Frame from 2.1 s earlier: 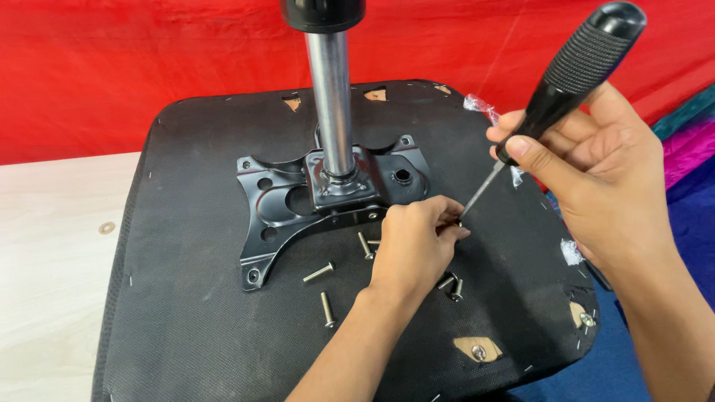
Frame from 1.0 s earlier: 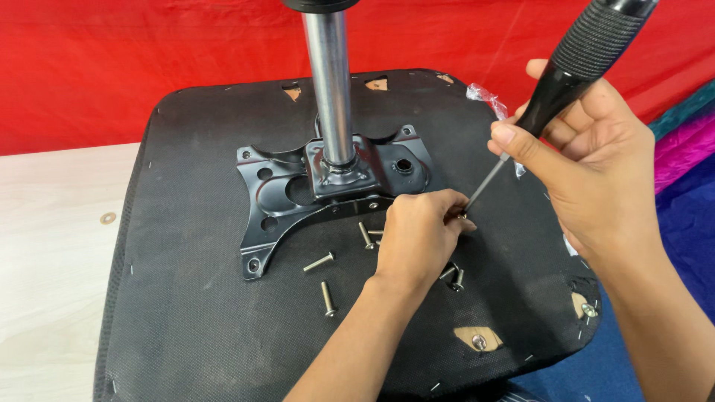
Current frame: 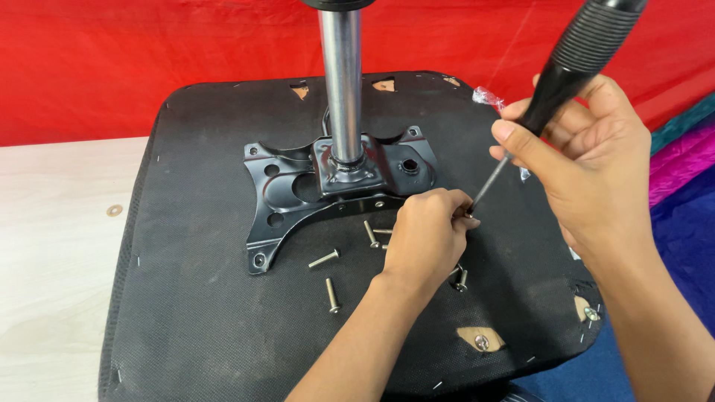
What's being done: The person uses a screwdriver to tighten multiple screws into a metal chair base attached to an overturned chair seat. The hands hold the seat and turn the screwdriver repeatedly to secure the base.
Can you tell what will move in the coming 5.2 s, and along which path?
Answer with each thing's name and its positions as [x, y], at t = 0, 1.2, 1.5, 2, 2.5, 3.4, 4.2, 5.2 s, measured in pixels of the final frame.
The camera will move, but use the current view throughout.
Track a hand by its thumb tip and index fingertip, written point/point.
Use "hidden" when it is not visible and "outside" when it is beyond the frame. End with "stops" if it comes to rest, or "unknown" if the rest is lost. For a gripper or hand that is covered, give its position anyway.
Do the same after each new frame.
black-handled screwdriver: [552, 96] [555, 96] [588, 101] [617, 117] [543, 174] [423, 295] [475, 283] [387, 305]
silver screw: [468, 214] [473, 215] [471, 206] [450, 186] hidden hidden hidden hidden
left hand: [466, 217]/[469, 206] [470, 218]/[472, 205] [479, 217]/[472, 205] [452, 193]/[456, 176] [337, 213]/[343, 186] [306, 258]/[321, 243] [313, 387]/[314, 352] [350, 369]/[373, 345]
right hand: [501, 121]/[534, 79] [523, 139]/[525, 108] [543, 120]/[541, 104] [599, 106]/[594, 96] [514, 166]/[515, 149] [384, 269]/[386, 251] [451, 287]/[434, 251] [361, 339]/[351, 315]

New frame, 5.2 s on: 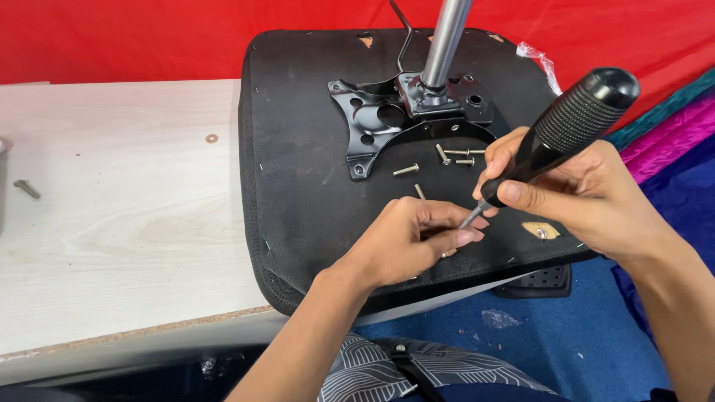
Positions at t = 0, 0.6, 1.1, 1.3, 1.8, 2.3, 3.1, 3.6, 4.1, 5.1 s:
black-handled screwdriver: [530, 160] [531, 162] [515, 165] [522, 163] [529, 161] [519, 164] [504, 158] [482, 153] [486, 158] [503, 160]
left hand: [472, 237]/[485, 222] [469, 244]/[482, 235] [478, 232]/[496, 227] [477, 233]/[493, 229] [478, 237]/[491, 226] [478, 240]/[490, 230] [487, 225]/[492, 224] [473, 205]/[495, 209] [478, 225]/[478, 217] [483, 223]/[489, 220]
right hand: [502, 193]/[492, 176] [512, 191]/[500, 173] [510, 207]/[497, 160] [520, 204]/[508, 163] [530, 202]/[514, 170] [526, 208]/[500, 164] [511, 188]/[467, 135] [491, 162]/[452, 145] [501, 184]/[468, 153] [503, 199]/[477, 163]

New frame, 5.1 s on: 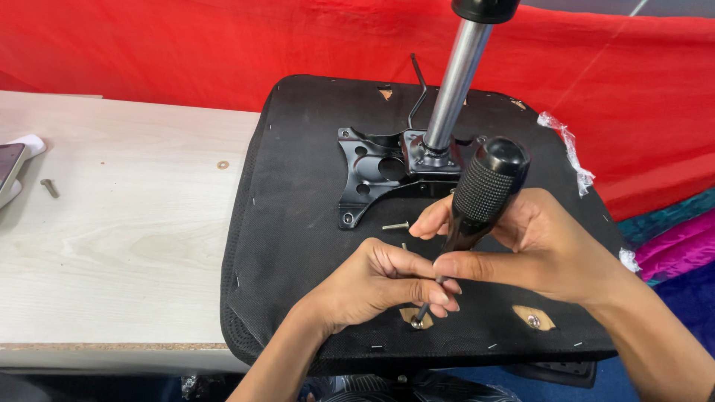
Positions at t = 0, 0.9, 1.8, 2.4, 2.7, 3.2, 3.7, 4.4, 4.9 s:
black-handled screwdriver: [466, 229] [479, 229] [469, 233] [459, 234] [461, 233] [470, 232] [492, 244] [471, 229] [481, 229]
left hand: [439, 290]/[451, 288] [442, 276]/[465, 300] [438, 292]/[454, 291] [434, 292]/[450, 294] [430, 280]/[464, 285] [447, 294]/[455, 301] [462, 298]/[477, 306] [440, 301]/[454, 289] [449, 301]/[460, 302]
right hand: [451, 271]/[434, 228] [476, 260]/[443, 197] [469, 271]/[449, 222] [456, 277]/[431, 230] [471, 267]/[442, 225] [470, 277]/[441, 218] [476, 285]/[455, 244] [453, 260]/[435, 223] [463, 274]/[434, 214]

